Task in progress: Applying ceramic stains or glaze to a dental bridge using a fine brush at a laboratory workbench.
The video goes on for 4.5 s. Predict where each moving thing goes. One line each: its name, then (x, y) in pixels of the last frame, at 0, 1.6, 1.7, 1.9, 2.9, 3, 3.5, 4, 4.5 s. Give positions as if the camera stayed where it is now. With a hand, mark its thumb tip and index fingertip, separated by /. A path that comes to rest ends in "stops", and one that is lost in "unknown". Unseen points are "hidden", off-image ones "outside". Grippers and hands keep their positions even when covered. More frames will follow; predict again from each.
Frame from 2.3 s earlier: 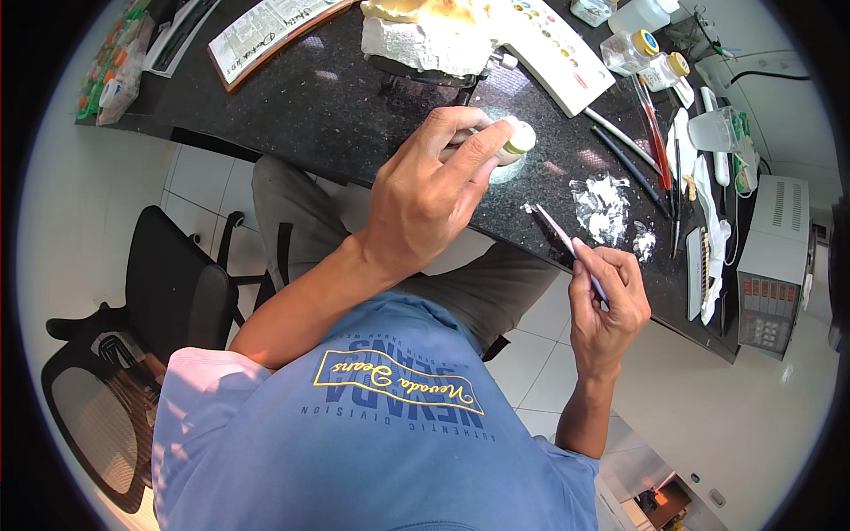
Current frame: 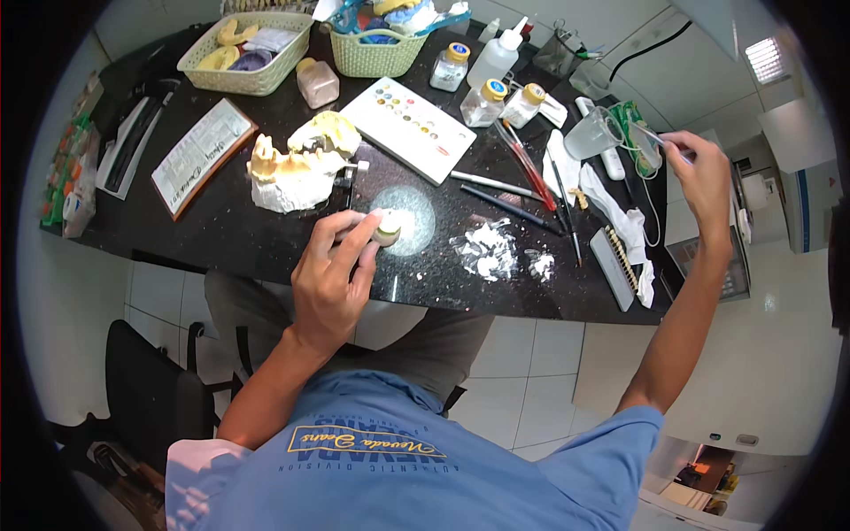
small white jar with green lid: (385, 230) (389, 227) (389, 227) (389, 227) (390, 229) (390, 229) (389, 229) (389, 228) (396, 216)
lavender mixing spatula: (664, 143) (501, 322) (479, 309) (465, 304) (464, 300) (468, 302) (468, 303) (586, 250) (597, 218)
right hand: (672, 148)/(671, 140) (509, 340)/(512, 326) (480, 321)/(479, 305) (469, 316)/(467, 299) (476, 316)/(467, 295) (476, 317)/(468, 297) (477, 316)/(473, 299) (599, 260)/(601, 251) (606, 217)/(605, 208)

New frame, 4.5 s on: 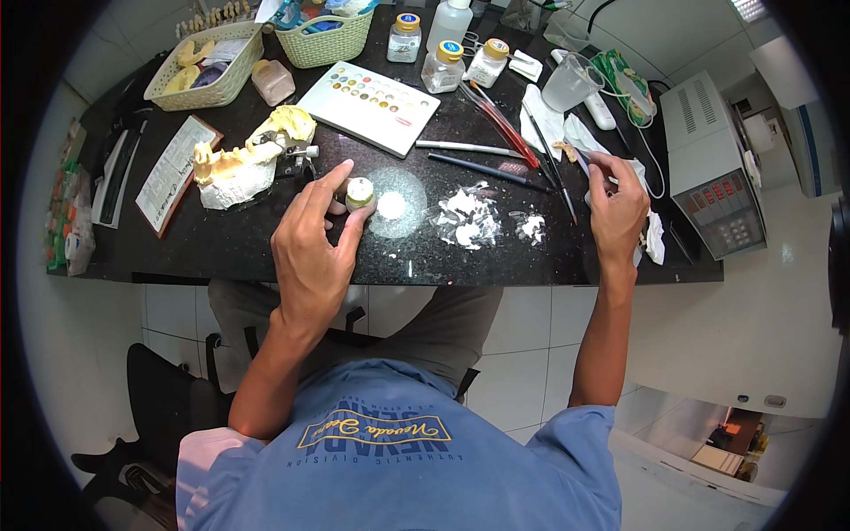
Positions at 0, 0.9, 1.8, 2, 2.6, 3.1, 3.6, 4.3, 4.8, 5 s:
dark blue fine brush: (489, 171) (670, 61) (582, 155) (628, 163) (595, 160) (594, 179) (588, 163) (599, 240) (585, 253) (589, 252)
ceramic dental bridge: (566, 150) (566, 150) (566, 150) (566, 150) (566, 150) (566, 150) (565, 150) (523, 193) (493, 217) (490, 230)
left hand: (361, 212)/(351, 163) (344, 225)/(340, 184) (342, 224)/(335, 191) (340, 224)/(338, 191) (338, 223)/(339, 193) (340, 223)/(342, 193) (338, 222)/(339, 193) (474, 254)/(477, 231) (410, 227)/(410, 189) (426, 183)/(434, 161)
right hand: (596, 168)/(595, 158) (644, 64)/(642, 64) (565, 135)/(569, 137) (600, 133)/(602, 131) (579, 146)/(574, 137) (574, 170)/(592, 174) (578, 156)/(589, 155) (535, 213)/(577, 239) (510, 231)/(558, 258) (507, 237)/(559, 259)

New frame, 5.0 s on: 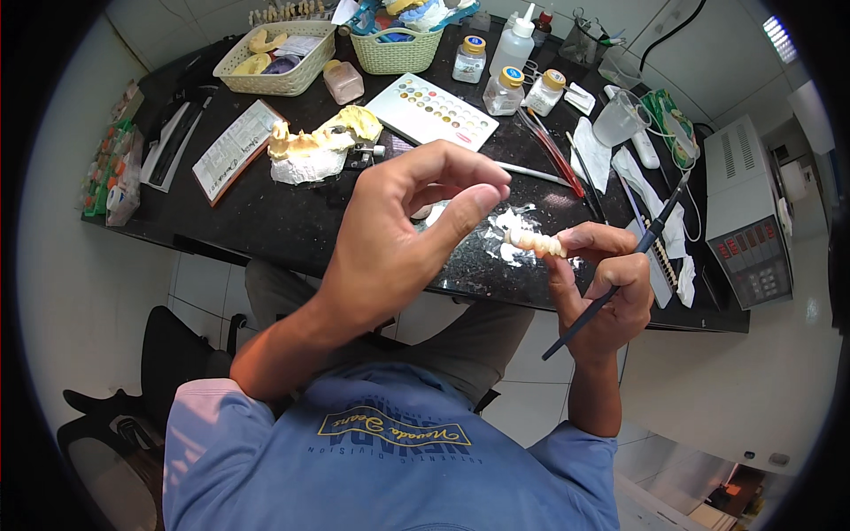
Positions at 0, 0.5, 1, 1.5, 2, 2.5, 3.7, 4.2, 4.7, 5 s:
dark blue fine brush: (622, 273) (627, 255) (617, 240) (610, 235) (632, 262) (599, 263) (520, 288) (516, 290) stops
ceramic dental bridge: (535, 243) (545, 240) (531, 247) (535, 242) (487, 231) (436, 261) (397, 284) (371, 294) (381, 293) (380, 292)
left hand: (485, 191)/(493, 173) (556, 219)/(547, 215) (547, 233)/(536, 221) (546, 218)/(537, 223) (471, 213)/(476, 206) (407, 245)/(425, 236) (385, 296)/(395, 285) (344, 287)/(358, 280) (356, 285)/(380, 275) (358, 285)/(382, 278)
right hand: (550, 252)/(594, 278) (551, 247)/(597, 266) (548, 243)/(590, 257) (551, 235)/(594, 242) (675, 278)/(618, 224) (577, 246)/(571, 232) (497, 278)/(506, 270) (492, 279)/(503, 273) stops

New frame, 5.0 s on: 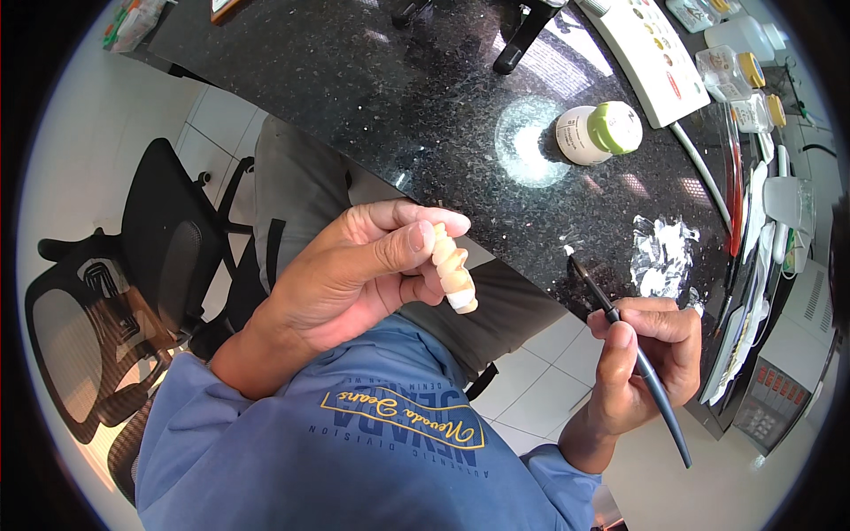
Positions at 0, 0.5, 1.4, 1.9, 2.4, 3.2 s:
right hand: (612, 319)/(634, 316) (616, 327)/(642, 320) (605, 327)/(633, 318) (605, 324)/(632, 316) (622, 333)/(647, 322) (606, 334)/(627, 324)

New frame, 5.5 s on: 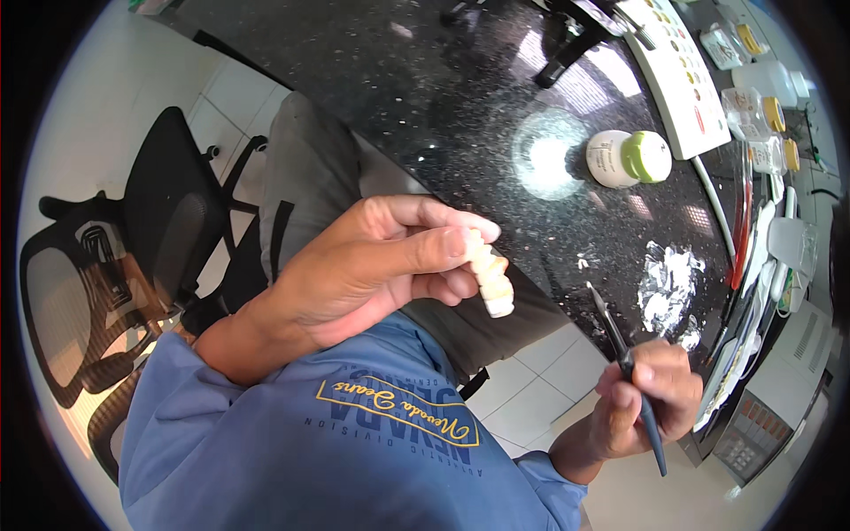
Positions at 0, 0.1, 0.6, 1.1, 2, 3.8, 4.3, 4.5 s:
dark blue fine brush: (634, 376) (610, 390) (576, 388) (576, 389) (575, 389) (747, 378) (651, 389) (640, 380)
ceramic dental bridge: (490, 275) (493, 273) (495, 273) (495, 273) (495, 273) (457, 263) (480, 269) (479, 269)
right hand: (613, 373)/(639, 365) (589, 401)/(613, 395) (554, 390)/(588, 391) (552, 390)/(585, 389) (552, 390)/(586, 389) (758, 335)/(759, 329) (643, 358)/(654, 342) (625, 345)/(646, 341)

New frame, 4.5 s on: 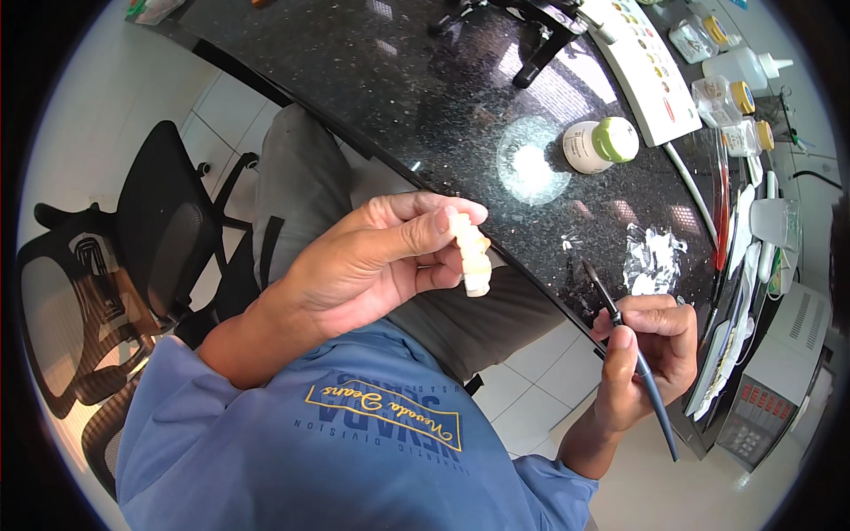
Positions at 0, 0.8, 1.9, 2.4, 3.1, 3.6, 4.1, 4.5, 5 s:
dark blue fine brush: (635, 354) (630, 339) (566, 368) (561, 367) stops
ceramic dental bridge: (471, 254) (474, 263) (488, 259) stops
left hand: (442, 215)/(479, 214) (445, 212)/(483, 223) (459, 216)/(489, 222) stops
right hand: (616, 322)/(636, 317) (608, 314)/(631, 308) (546, 379)/(574, 361) (542, 379)/(566, 357) (535, 364)/(569, 357) (533, 366)/(567, 359) (530, 366)/(565, 357) (529, 367)/(564, 359) (526, 375)/(564, 363)

